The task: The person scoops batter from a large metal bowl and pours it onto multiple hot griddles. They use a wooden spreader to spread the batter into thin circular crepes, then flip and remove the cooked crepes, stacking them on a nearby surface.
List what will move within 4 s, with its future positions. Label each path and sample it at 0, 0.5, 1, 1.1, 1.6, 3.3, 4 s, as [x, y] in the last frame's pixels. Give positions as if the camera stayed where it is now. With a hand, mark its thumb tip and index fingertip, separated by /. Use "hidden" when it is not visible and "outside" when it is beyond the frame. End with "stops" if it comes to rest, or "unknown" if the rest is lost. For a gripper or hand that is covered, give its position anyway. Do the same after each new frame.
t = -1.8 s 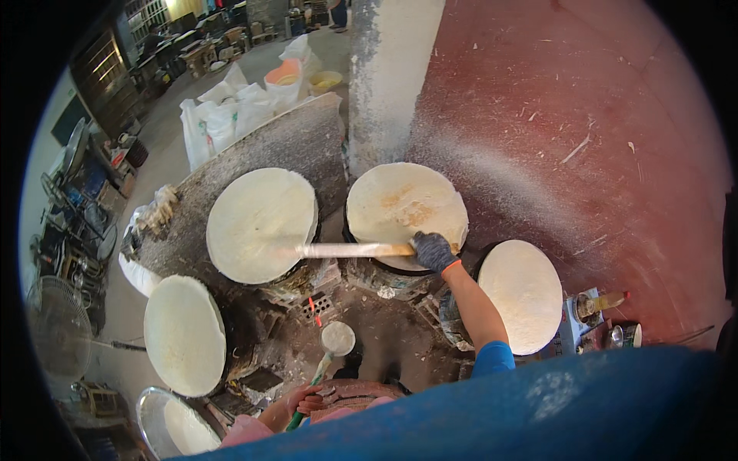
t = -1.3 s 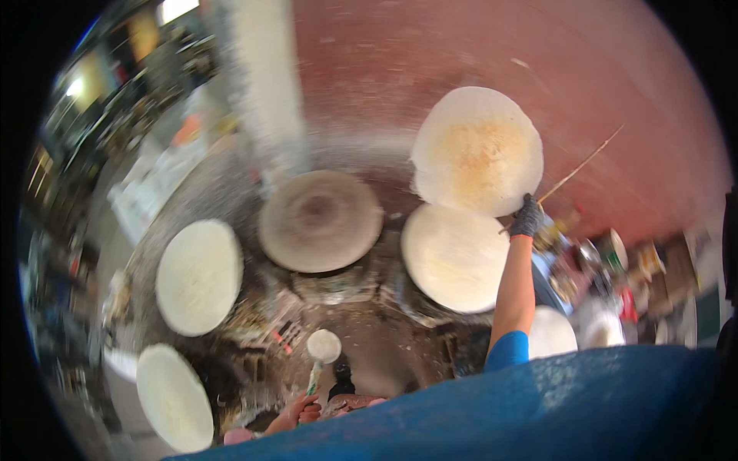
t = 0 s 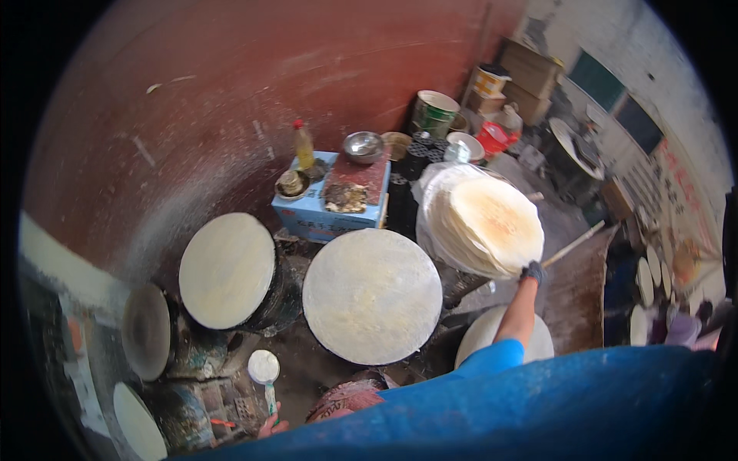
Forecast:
green-handled metal ladle: [269, 392] [259, 447] outside outside outside outside [134, 327]
long wooden spreader: [570, 247] [423, 455] outside outside outside [222, 448] [162, 312]
left hand: [274, 415]/[277, 404] [281, 454]/[277, 444] outside outside outside outside [147, 341]/[136, 332]
right hand: [535, 259]/[534, 262] [292, 314]/[295, 310] outside outside outside [249, 432]/[249, 422] [193, 325]/[191, 319]

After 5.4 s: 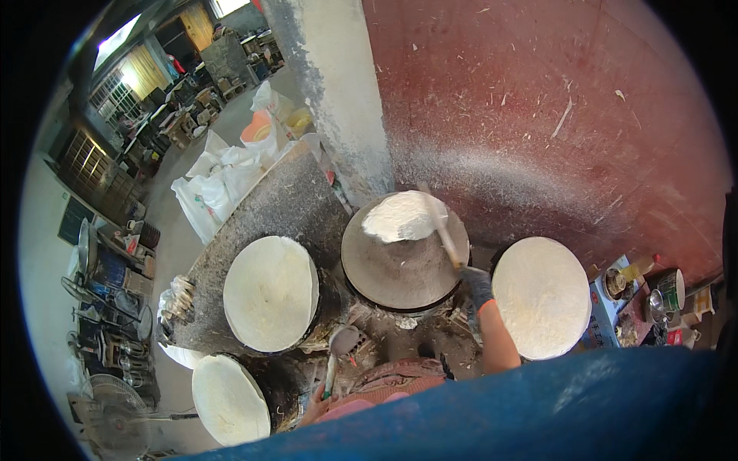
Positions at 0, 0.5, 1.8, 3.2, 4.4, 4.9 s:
green-handled metal ladle: [332, 364] [328, 344] [328, 379] [319, 394] [312, 396] [328, 385]
long wooden spreader: [443, 233] [396, 245] [398, 255] [455, 290] [406, 304] [449, 287]
left hand: [337, 390]/[328, 372] [338, 377]/[334, 361] [342, 402]/[339, 390] [330, 419]/[327, 405] [321, 422]/[320, 402] [332, 412]/[335, 403]
right hand: [452, 270]/[450, 269] [450, 269]/[447, 266] [447, 251]/[445, 254] [483, 293]/[479, 289] [443, 339]/[446, 332] [466, 330]/[467, 324]

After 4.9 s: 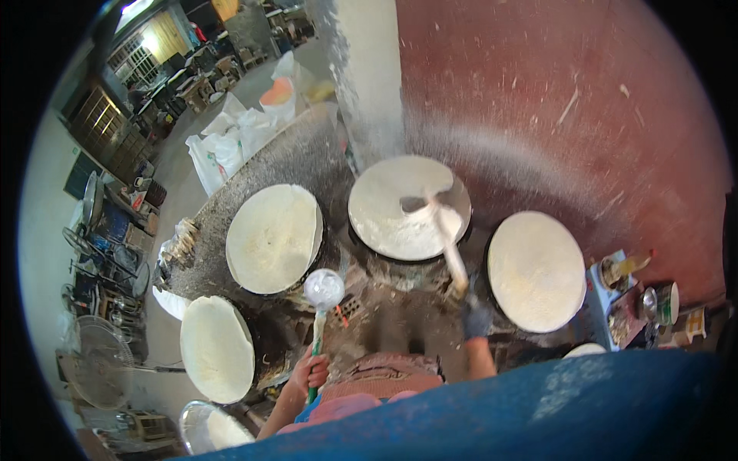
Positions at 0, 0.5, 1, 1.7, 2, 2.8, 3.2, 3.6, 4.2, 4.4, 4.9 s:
green-handled metal ladle: [319, 325] [338, 320] [315, 324] [338, 270] [367, 235] [349, 309] [328, 386] [329, 432] [337, 429] [328, 428] [238, 415]
long wooden spreader: [449, 248] [446, 180] [440, 225] [456, 231] [464, 240] [450, 257] [390, 299] [398, 311] [399, 311] [374, 326] [283, 353]
left hand: [320, 354]/[324, 345] [338, 352]/[343, 336] [316, 350]/[320, 335] [342, 289]/[344, 278] [378, 251]/[371, 249] [346, 330]/[358, 316] [332, 405]/[337, 391] [338, 447]/[340, 434] [347, 444]/[350, 431] [339, 438]/[337, 426] [248, 416]/[249, 421]
right hand: [462, 291]/[463, 287] [463, 222]/[465, 223] [449, 269]/[447, 268] [473, 261]/[474, 253] [476, 287]/[480, 277] [469, 303]/[480, 299] [448, 320]/[450, 311] [429, 289]/[429, 282] [433, 286]/[426, 276] [419, 314]/[417, 308] [341, 361]/[336, 351]

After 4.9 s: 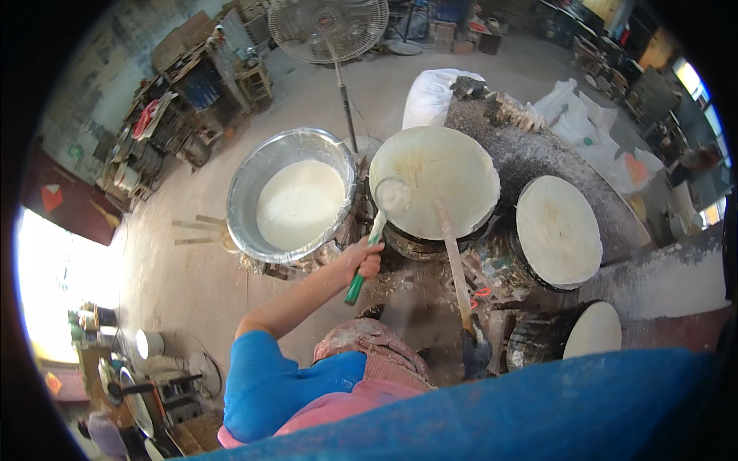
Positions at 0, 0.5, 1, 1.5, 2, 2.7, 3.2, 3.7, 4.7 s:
green-handled metal ladle: [377, 228] [356, 214] [352, 232] [407, 245] [445, 275] [426, 274] [359, 304] [320, 283] [375, 329]
long wooden spreader: [454, 265] [449, 240] [450, 240] [526, 287] [550, 280] [533, 296] [441, 295] [370, 232] outside
large round pale crepe: [435, 181] [435, 181] [435, 181] [435, 181] [435, 181] [435, 181] [435, 181] [435, 181] [572, 399]
left hand: [381, 243]/[374, 245] [355, 227]/[359, 223] [345, 245]/[357, 241] [393, 254]/[409, 253] [430, 285]/[446, 288] [412, 284]/[424, 286] [351, 316]/[362, 314] [311, 298]/[319, 296] [386, 335]/[382, 339]
right hand: [465, 334]/[471, 324] [465, 311]/[473, 296] [463, 310]/[470, 297] [499, 352]/[510, 346] [535, 340]/[541, 338] [499, 353]/[510, 352] [452, 360]/[465, 350] [425, 265]/[428, 250] [549, 458]/[549, 455]

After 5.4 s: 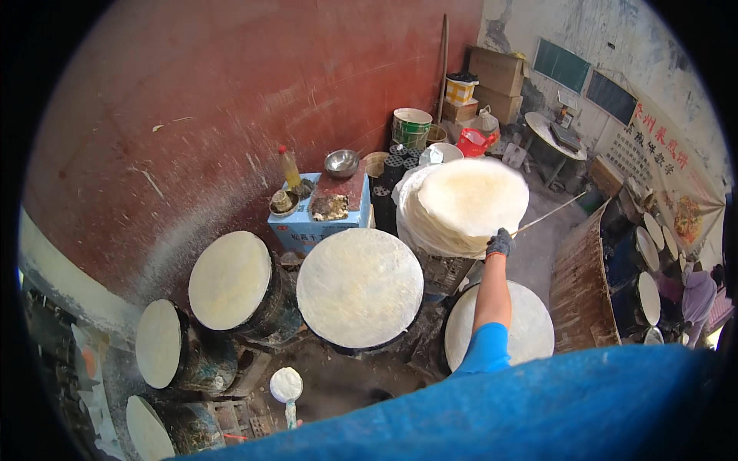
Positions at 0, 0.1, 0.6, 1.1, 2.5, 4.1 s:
green-handled metal ladle: [291, 411] [290, 411] [288, 444] outside hidden outside
long wooden spreader: [547, 214] [543, 221] [444, 172] outside hidden outside
large round pale crepe: [474, 197] [469, 205] [437, 196] hidden hidden hidden
left hand: [298, 394]/[302, 398] [300, 394]/[303, 398] [297, 447]/[302, 452] outside unknown
right hand: [502, 228]/[500, 231] [498, 235]/[497, 237] [453, 232]/[459, 235] outside outside outside

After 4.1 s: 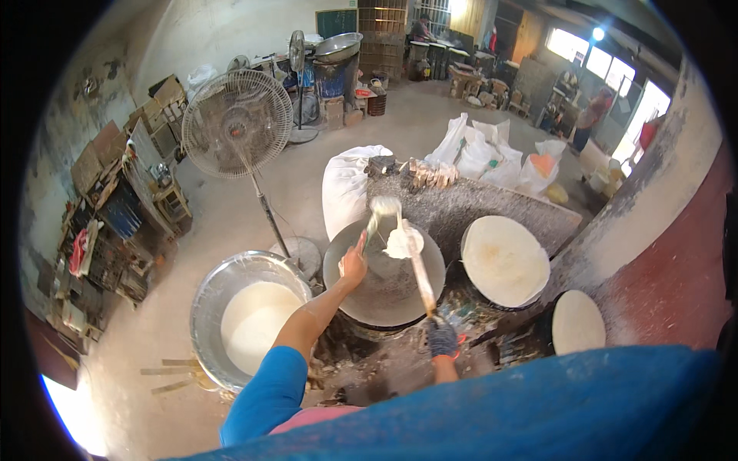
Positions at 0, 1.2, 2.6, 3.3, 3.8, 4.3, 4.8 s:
green-handled metal ladle: [370, 228] [311, 301] [285, 363] [284, 375] [276, 385] [250, 377] [242, 383]
long wooden spreader: [417, 265] [395, 264] [383, 229] [367, 281] [372, 288] [349, 309] [344, 313]
left hand: [359, 257]/[363, 233] [305, 330]/[302, 304] [290, 383]/[293, 397] [298, 403]/[290, 387] [286, 412]/[282, 395] [252, 407]/[255, 386] [242, 416]/[248, 392]
right hand: [431, 321]/[436, 316] [416, 307]/[416, 303] [420, 255]/[418, 257] [432, 277]/[431, 279] [432, 286]/[427, 287] [378, 367]/[383, 357] [375, 367]/[379, 362]

